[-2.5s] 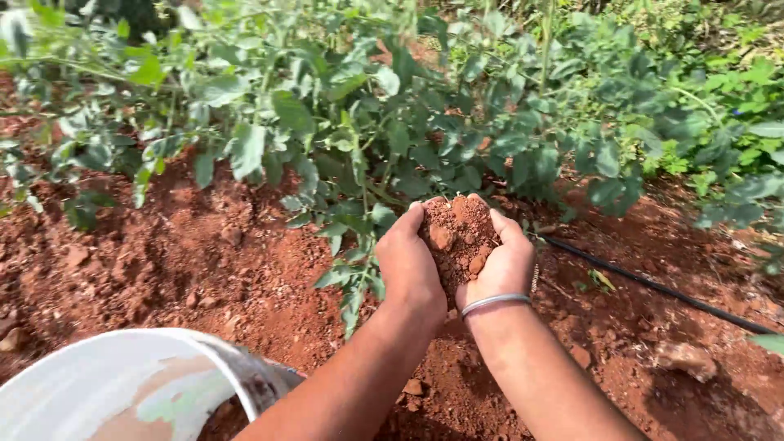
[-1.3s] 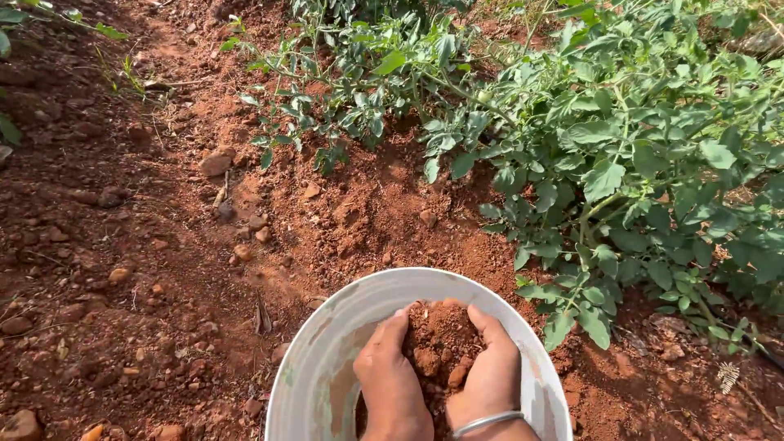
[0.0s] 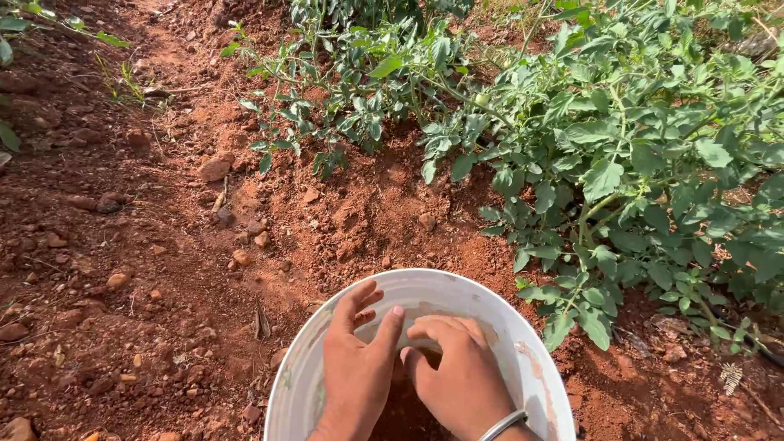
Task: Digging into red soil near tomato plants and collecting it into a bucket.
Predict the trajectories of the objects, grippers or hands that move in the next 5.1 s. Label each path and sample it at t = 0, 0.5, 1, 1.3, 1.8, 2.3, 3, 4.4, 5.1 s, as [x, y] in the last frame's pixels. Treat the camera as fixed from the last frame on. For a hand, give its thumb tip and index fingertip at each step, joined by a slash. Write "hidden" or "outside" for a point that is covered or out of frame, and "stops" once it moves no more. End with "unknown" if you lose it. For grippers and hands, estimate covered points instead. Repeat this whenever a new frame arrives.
left hand: [398, 310]/[374, 286] [454, 281]/[452, 278] [575, 267]/[553, 252] [696, 289]/[667, 286] outside outside outside outside outside
right hand: [413, 346]/[418, 324] [464, 331]/[457, 325] [646, 296]/[617, 297] [735, 336]/[700, 328] outside outside outside outside outside

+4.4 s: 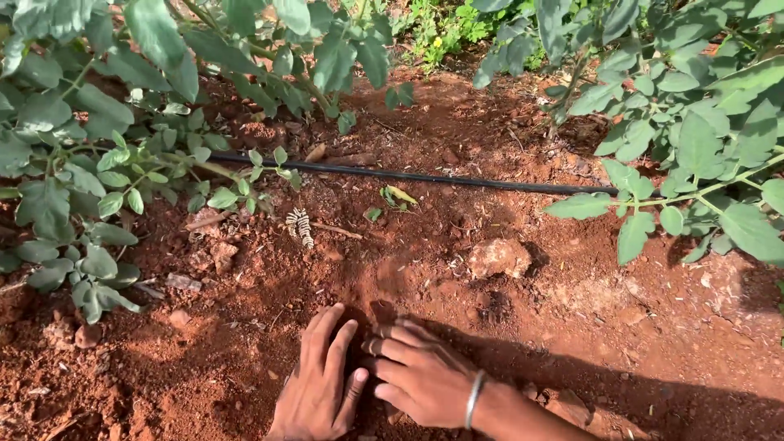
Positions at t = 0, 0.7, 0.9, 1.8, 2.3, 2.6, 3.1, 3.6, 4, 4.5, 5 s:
handful of red soil: hidden [398, 366] [395, 362] [360, 394] outside outside hidden hidden hidden hidden hidden
left hand: [364, 361]/[347, 314] [381, 376]/[363, 328] [394, 378]/[373, 337] [300, 381]/[322, 345] outside unknown
right hand: [380, 395]/[380, 375] [408, 383]/[431, 331] [403, 383]/[415, 333] [402, 355]/[369, 335] [154, 411]/[97, 397] outside unknown

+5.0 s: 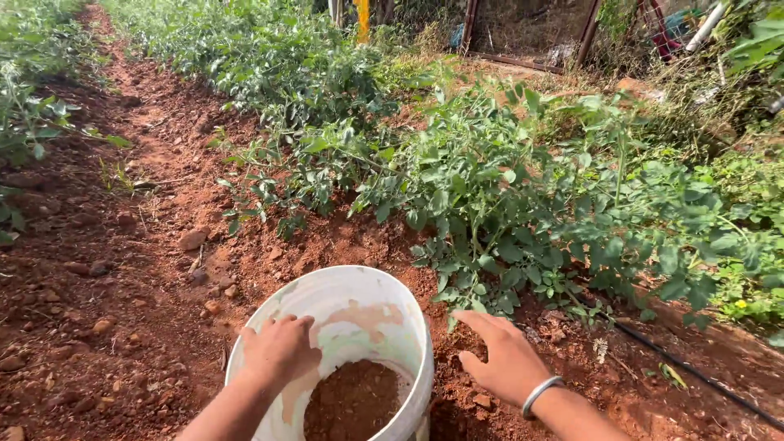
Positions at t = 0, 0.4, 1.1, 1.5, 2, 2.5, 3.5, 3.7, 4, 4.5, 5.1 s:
left hand: [307, 352]/[311, 324] [334, 338]/[328, 325] [479, 341]/[492, 308] [509, 349]/[497, 349] [532, 281]/[535, 302] [569, 306]/[589, 308] [671, 243]/[649, 237] [684, 332]/[662, 268] [547, 270]/[536, 284] [621, 319]/[599, 319] [540, 415]/[515, 375]
right hand: [464, 354]/[458, 310] [632, 419]/[638, 386] [636, 428]/[638, 403] outside [762, 323]/[725, 370] [587, 281]/[563, 275] [640, 313]/[585, 288] [676, 295]/[605, 276] [688, 276]/[624, 252] outside outside

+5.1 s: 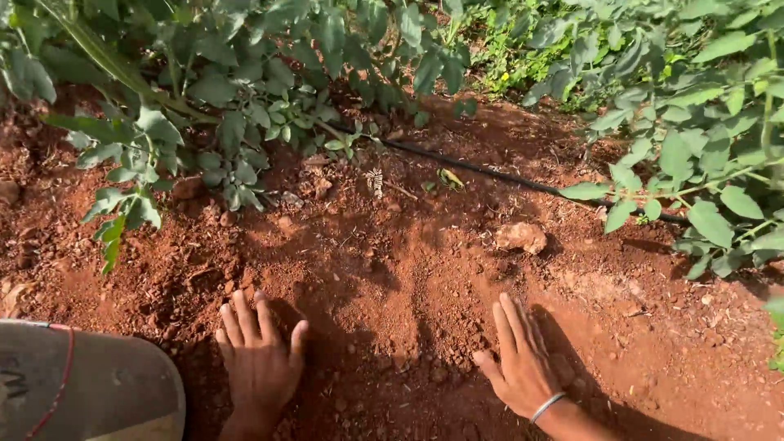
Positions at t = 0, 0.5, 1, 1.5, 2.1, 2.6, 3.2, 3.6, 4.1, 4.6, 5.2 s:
handful of red soil with stone: hidden hidden hidden [453, 354] [423, 349] [407, 352] [411, 320] [441, 325] [409, 300] [412, 303] [409, 308]
left hand: [305, 325]/[262, 293] [403, 352]/[381, 318] [423, 360]/[403, 323] [418, 363]/[399, 328] [402, 364]/[397, 331] [407, 364]/[391, 329] [404, 295]/[400, 259] [400, 291]/[396, 256] [398, 287]/[394, 262] [404, 288]/[399, 265] [408, 282]/[399, 258]
right hand: [476, 351]/[495, 300] [448, 355]/[484, 323] [540, 364]/[576, 345] [460, 373]/[488, 340] [406, 391]/[408, 358] [418, 337]/[422, 298] [416, 363]/[410, 354] [469, 311]/[481, 302] [411, 297]/[423, 270] [420, 291]/[427, 261] [418, 289]/[424, 266]

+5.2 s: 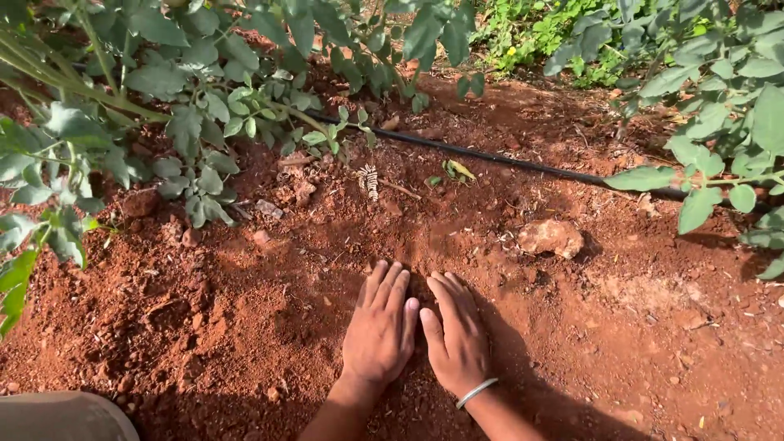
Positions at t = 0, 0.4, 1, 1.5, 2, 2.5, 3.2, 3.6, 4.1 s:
handful of red soil with stone: [416, 331] [418, 317] [407, 306] [388, 275] outside hidden hidden outside hidden
left hand: [413, 299]/[401, 269] [411, 298]/[404, 272] [382, 277]/[402, 265] [349, 244]/[372, 231] outside unknown
right hand: [427, 308]/[433, 278] [427, 305]/[433, 276] [427, 284]/[417, 268] [416, 251]/[394, 232] outside unknown

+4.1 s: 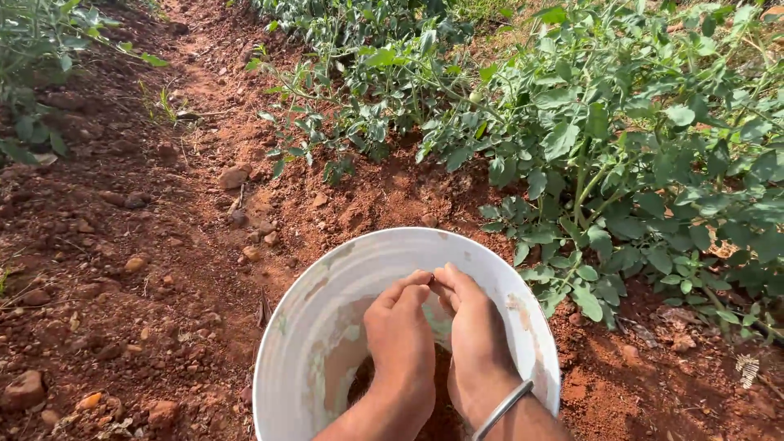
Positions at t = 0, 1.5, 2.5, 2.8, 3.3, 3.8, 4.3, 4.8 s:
left hand: [420, 292]/[428, 279] outside outside outside outside outside outside outside
right hand: [455, 271]/[427, 274] outside outside outside outside outside outside outside

